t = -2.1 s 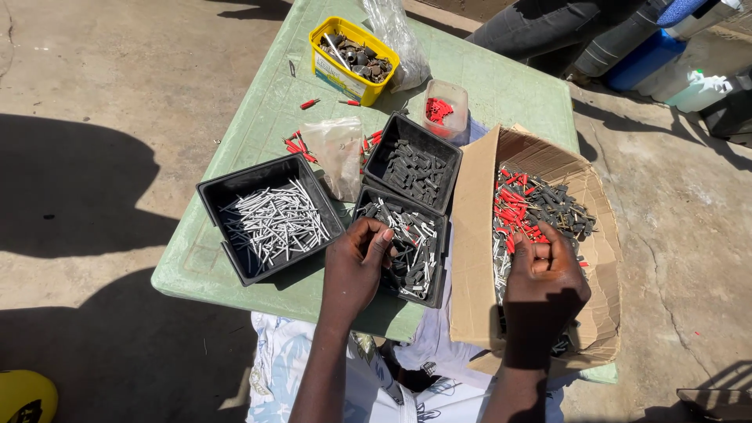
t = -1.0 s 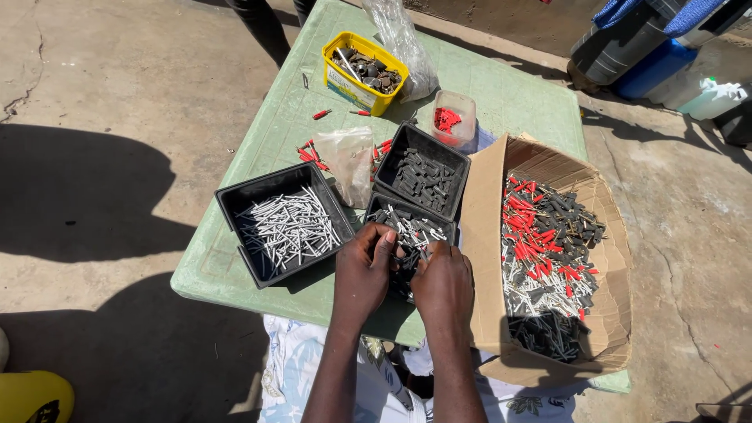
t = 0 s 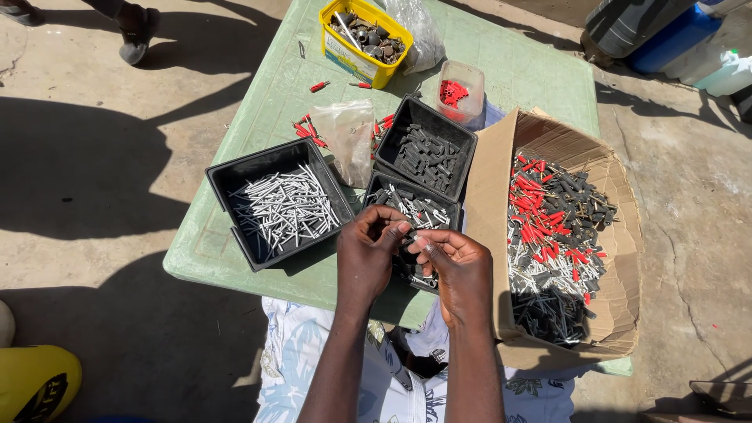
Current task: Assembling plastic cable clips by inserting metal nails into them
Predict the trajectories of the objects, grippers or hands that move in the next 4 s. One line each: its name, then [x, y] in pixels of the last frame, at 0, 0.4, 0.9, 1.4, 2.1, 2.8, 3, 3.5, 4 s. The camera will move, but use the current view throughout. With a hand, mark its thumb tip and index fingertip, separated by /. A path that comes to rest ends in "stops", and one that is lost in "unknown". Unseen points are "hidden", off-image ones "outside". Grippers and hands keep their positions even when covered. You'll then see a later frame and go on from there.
black plastic clip: [407, 240] [412, 241] [418, 242] [425, 244] hidden hidden hidden hidden hidden
white nail: [417, 239] [431, 230] [335, 188] hidden hidden hidden hidden hidden hidden
left hand: [405, 220]/[405, 218] [392, 211]/[390, 214] [403, 233]/[400, 229] [420, 228]/[422, 230] [386, 208]/[398, 211] [387, 209]/[400, 212] [388, 212]/[402, 213] [408, 222]/[413, 210] [423, 229]/[428, 231]
right hand: [418, 240]/[418, 233] [441, 238]/[438, 233] [340, 187]/[344, 167] [415, 255]/[423, 230] [480, 210]/[475, 196] [430, 248]/[431, 234] [428, 250]/[432, 239] [434, 233]/[440, 229] [430, 241]/[434, 236]

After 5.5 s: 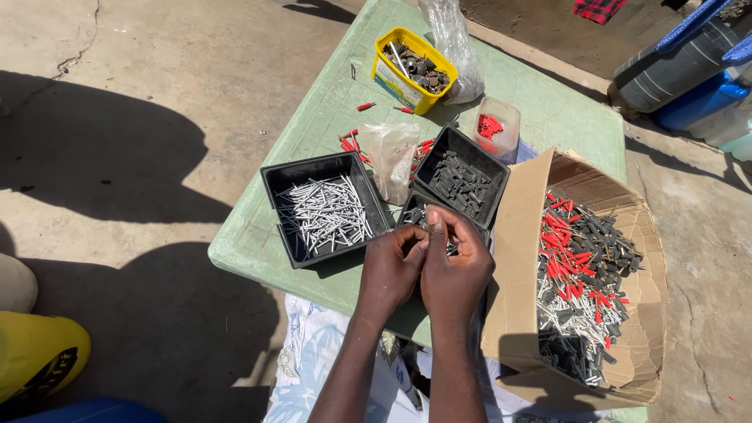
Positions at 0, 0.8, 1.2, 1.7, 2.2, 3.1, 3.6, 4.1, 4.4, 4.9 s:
left hand: [429, 239]/[435, 242] [442, 239]/[448, 240] [421, 226]/[431, 226] [430, 230]/[438, 230] [448, 244]/[448, 240] [459, 240]/[449, 221] [460, 240]/[458, 229] [455, 240]/[452, 231] [452, 240]/[449, 230] [455, 245]/[444, 228]
right hand: [436, 213]/[430, 204] [464, 261]/[462, 246] [503, 217]/[503, 208] [457, 256]/[459, 255] [469, 258]/[471, 248] [466, 257]/[470, 249] [470, 260]/[469, 257] [468, 263]/[464, 265] [459, 266]/[452, 257] [462, 270]/[448, 276]

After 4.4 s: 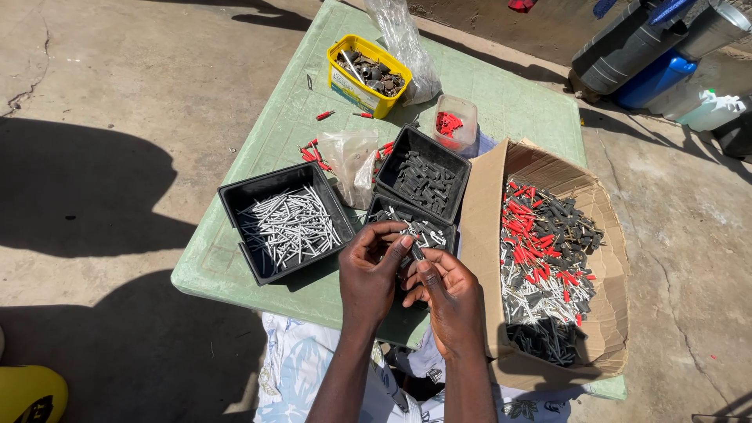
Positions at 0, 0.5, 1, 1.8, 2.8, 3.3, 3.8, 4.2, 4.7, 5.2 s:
black plastic clip: [417, 253] [417, 257] [369, 231] hidden hidden hidden hidden hidden hidden hidden
left hand: [408, 238]/[406, 229] [413, 243]/[402, 228] [362, 226]/[354, 216] [387, 231]/[383, 222] [368, 221]/[378, 223] [372, 222]/[383, 223] [411, 245]/[411, 264] [401, 234]/[403, 239] [369, 225]/[381, 228] [359, 223]/[376, 228]
right hand: [419, 263]/[415, 254] [423, 267]/[412, 274] [425, 281]/[414, 288] [356, 213]/[348, 208] [439, 234]/[430, 227] [418, 256]/[412, 248] [421, 263]/[421, 251] [426, 245]/[425, 239] [453, 223]/[448, 216] [394, 249]/[390, 238]

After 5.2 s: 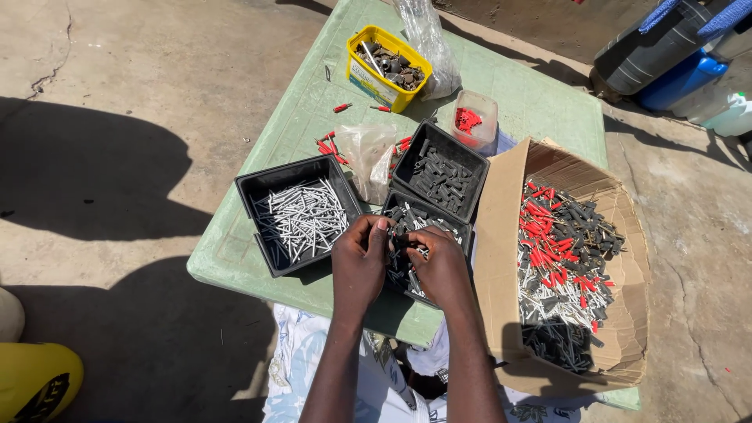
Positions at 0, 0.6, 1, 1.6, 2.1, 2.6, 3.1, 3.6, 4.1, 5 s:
black plastic clip: hidden hidden hidden hidden hidden hidden hidden [437, 247] [440, 262] [436, 264]
left hand: [376, 219]/[392, 225] [372, 219]/[389, 224] [396, 252]/[391, 247] [405, 245]/[399, 241] [401, 249]/[401, 239] [405, 237]/[407, 234] [399, 232]/[404, 232] [435, 251]/[440, 224] [433, 255]/[436, 252] [428, 253]/[433, 255]
right hand: [408, 247]/[405, 235] [409, 252]/[400, 235] [437, 246]/[443, 238] [503, 177]/[504, 157] [424, 260]/[415, 246] [422, 262]/[418, 263] [417, 280]/[417, 270] [452, 246]/[454, 239] [452, 266]/[452, 262] [462, 278]/[461, 273]

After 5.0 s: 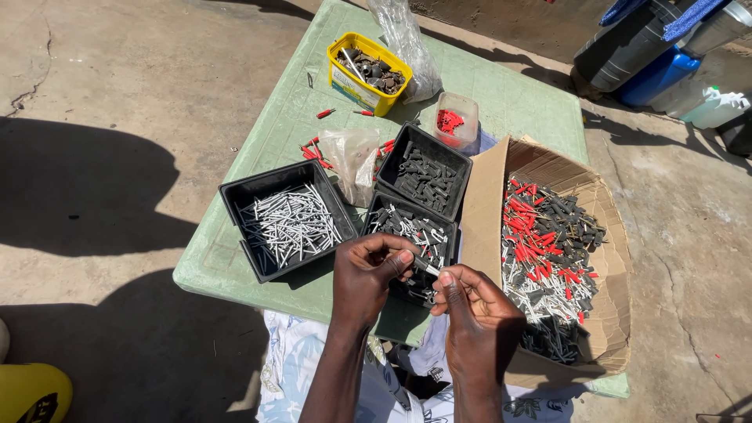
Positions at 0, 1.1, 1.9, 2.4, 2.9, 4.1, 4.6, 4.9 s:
white nail: hidden hidden hidden hidden hidden [457, 258] [440, 251] [333, 203]
left hand: [411, 251]/[416, 253] [396, 259]/[389, 248] [388, 228]/[392, 235] [374, 224]/[382, 235] [372, 222]/[382, 232] [356, 226]/[355, 225] [368, 230]/[367, 231] [386, 246]/[378, 247]
right hand: [446, 274]/[444, 270] [383, 210]/[377, 203] [454, 203]/[451, 185] [426, 239]/[424, 230] [406, 228]/[405, 223] [466, 273]/[471, 262] [446, 261]/[449, 253] [360, 210]/[363, 195]

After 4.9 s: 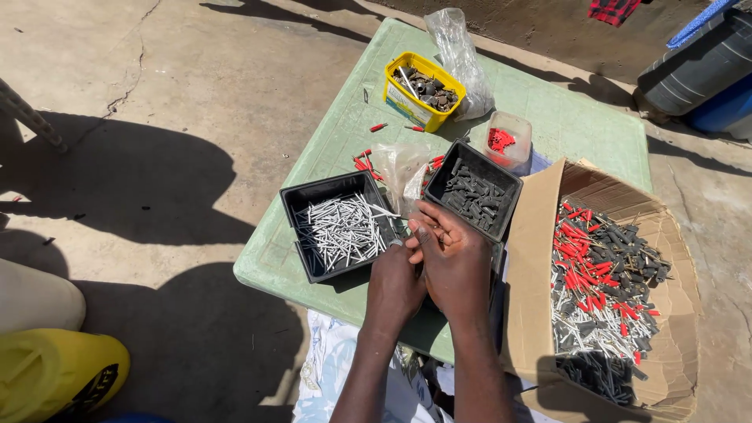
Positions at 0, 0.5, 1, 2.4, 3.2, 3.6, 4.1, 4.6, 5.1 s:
left hand: [431, 259]/[423, 259] [449, 268]/[460, 262] [412, 239]/[422, 238] [402, 234]/[415, 234] [420, 261]/[420, 258] [414, 260]/[415, 251] [402, 267]/[409, 262] [442, 257]/[448, 251] [459, 267]/[457, 259]
right hand: [411, 222]/[415, 207] [458, 286]/[458, 271] [523, 235]/[520, 227] [447, 244]/[434, 236] [483, 244]/[485, 243] [483, 243]/[489, 242] [496, 238]/[488, 230] [471, 272]/[460, 262] [458, 283]/[461, 272]

